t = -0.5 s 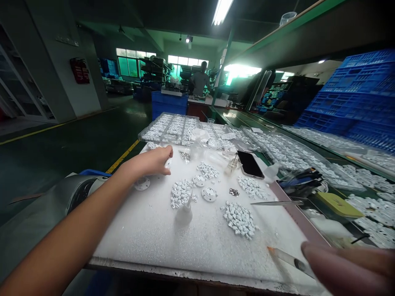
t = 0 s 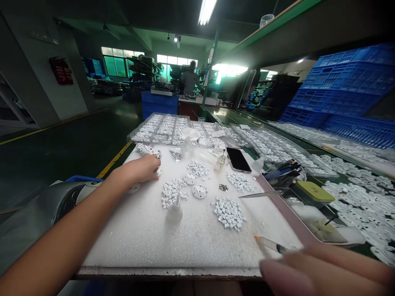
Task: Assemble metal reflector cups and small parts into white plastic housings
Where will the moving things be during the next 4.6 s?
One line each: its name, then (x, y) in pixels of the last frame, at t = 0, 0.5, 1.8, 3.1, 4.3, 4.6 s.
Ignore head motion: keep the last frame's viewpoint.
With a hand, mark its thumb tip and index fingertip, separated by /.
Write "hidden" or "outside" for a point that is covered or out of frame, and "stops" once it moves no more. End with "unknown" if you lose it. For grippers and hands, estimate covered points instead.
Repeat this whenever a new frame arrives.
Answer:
white round housing with silver underside: (189, 178) (190, 177) (263, 180) (233, 181) (210, 189) (209, 189)
left hand: (160, 178)/(159, 173) (195, 187)/(194, 172) (193, 180)/(193, 174) (191, 192)/(190, 190) (206, 186)/(207, 181) (207, 187)/(209, 183)

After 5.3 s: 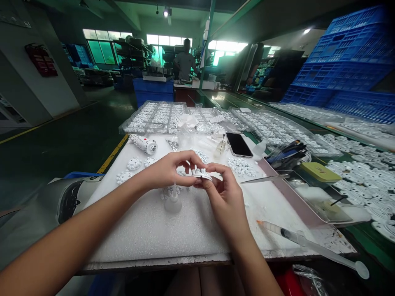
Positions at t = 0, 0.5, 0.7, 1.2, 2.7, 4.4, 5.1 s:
white round housing with silver underside: (203, 175) (201, 173) (200, 174) (193, 162) (190, 170) hidden (174, 152)
translucent glue squeeze bottle: (173, 201) (173, 201) (173, 201) (173, 201) (233, 197) (177, 195) (175, 200)
left hand: (198, 182)/(203, 171) (195, 179)/(207, 169) (194, 177)/(206, 168) (190, 160)/(195, 151) (192, 167)/(192, 168) unknown
right hand: (204, 176)/(208, 171) (203, 174)/(209, 169) (201, 176)/(209, 169) (201, 177)/(209, 170) (229, 189)/(243, 198) (173, 202)/(185, 194) (220, 137)/(223, 141)

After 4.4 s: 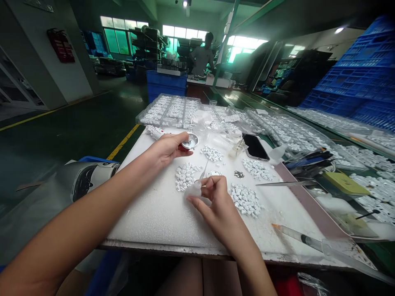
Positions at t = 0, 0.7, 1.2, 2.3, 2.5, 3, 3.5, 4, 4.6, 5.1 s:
white round housing with silver underside: hidden (194, 147) (196, 150) (199, 155) (199, 155) (200, 156) (200, 148) (231, 142) (267, 133) (263, 134)
thin metal applicator rod: (239, 143) (241, 141) (270, 133) (260, 133) (254, 140) (242, 143) hidden hidden hidden hidden
right hand: (191, 196)/(204, 190) (239, 137)/(241, 141) (294, 123)/(285, 123) (282, 128)/(274, 129) (269, 132)/(262, 133) (252, 139)/(254, 132) (205, 150)/(203, 151) (232, 140)/(227, 146) (270, 128)/(262, 133) (268, 129)/(258, 132)

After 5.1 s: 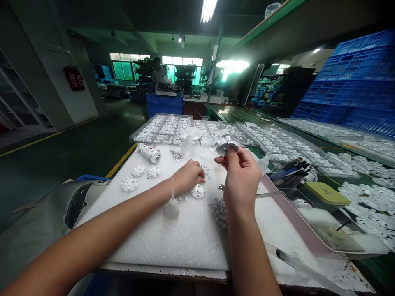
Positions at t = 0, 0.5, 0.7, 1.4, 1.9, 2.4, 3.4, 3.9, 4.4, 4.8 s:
white round housing with silver underside: (228, 148) (235, 147) (229, 149) (197, 157) (196, 159) (196, 158) (182, 147) (177, 148) (183, 160) (186, 163)
translucent glue squeeze bottle: (172, 208) (172, 208) (172, 208) (172, 208) (172, 208) (172, 208) (172, 208) (183, 185) (232, 160) (224, 169)
small white plastic piece: hidden hidden (212, 196) (190, 150) (194, 154) (194, 153) hidden hidden hidden hidden
left hand: (205, 181)/(205, 181) (211, 209)/(211, 205) (208, 196)/(212, 194) (191, 151)/(188, 148) (195, 155)/(193, 154) (195, 154)/(194, 152) (181, 146)/(182, 140) (179, 145)/(178, 143) (185, 161)/(180, 156) (187, 164)/(181, 159)
right hand: (229, 144)/(226, 147) (237, 144)/(232, 147) (232, 145)/(227, 148) (203, 161)/(198, 157) (200, 161)/(196, 158) (200, 161)/(197, 157) (188, 162)/(193, 155) (175, 190)/(177, 183) (227, 153)/(236, 154) (221, 161)/(229, 162)

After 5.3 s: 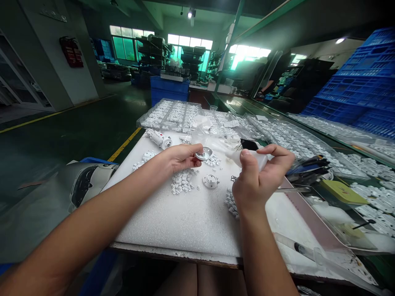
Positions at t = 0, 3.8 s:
translucent glue squeeze bottle: (251, 160) (205, 165)
right hand: (248, 151)/(257, 153) (239, 140)/(232, 138)

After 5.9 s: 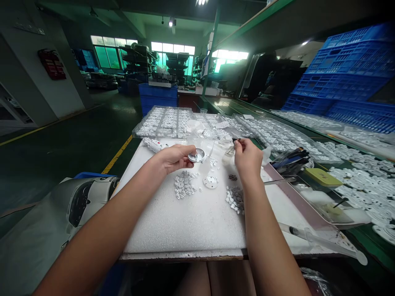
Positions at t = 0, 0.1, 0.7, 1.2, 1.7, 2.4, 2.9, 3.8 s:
white round housing with silver underside: (196, 155) (197, 156) (198, 157) (198, 158) (199, 158) (213, 150) (255, 143) (224, 153)
thin metal applicator rod: (232, 146) (236, 143) (221, 153) (254, 144) (242, 145) (238, 143) stops
left hand: (197, 155)/(194, 153) (199, 156)/(194, 153) (204, 157)/(196, 153) (204, 158)/(197, 155) (203, 156)/(197, 156) (210, 153)/(219, 147) (196, 152)/(196, 150) (198, 162)/(197, 162)
right hand: (238, 138)/(236, 143) (241, 137)/(238, 140) (235, 155)/(231, 153) (260, 146)/(254, 143) (250, 139)/(246, 141) (218, 158)/(216, 148) (254, 143)/(250, 145) (232, 155)/(230, 145)

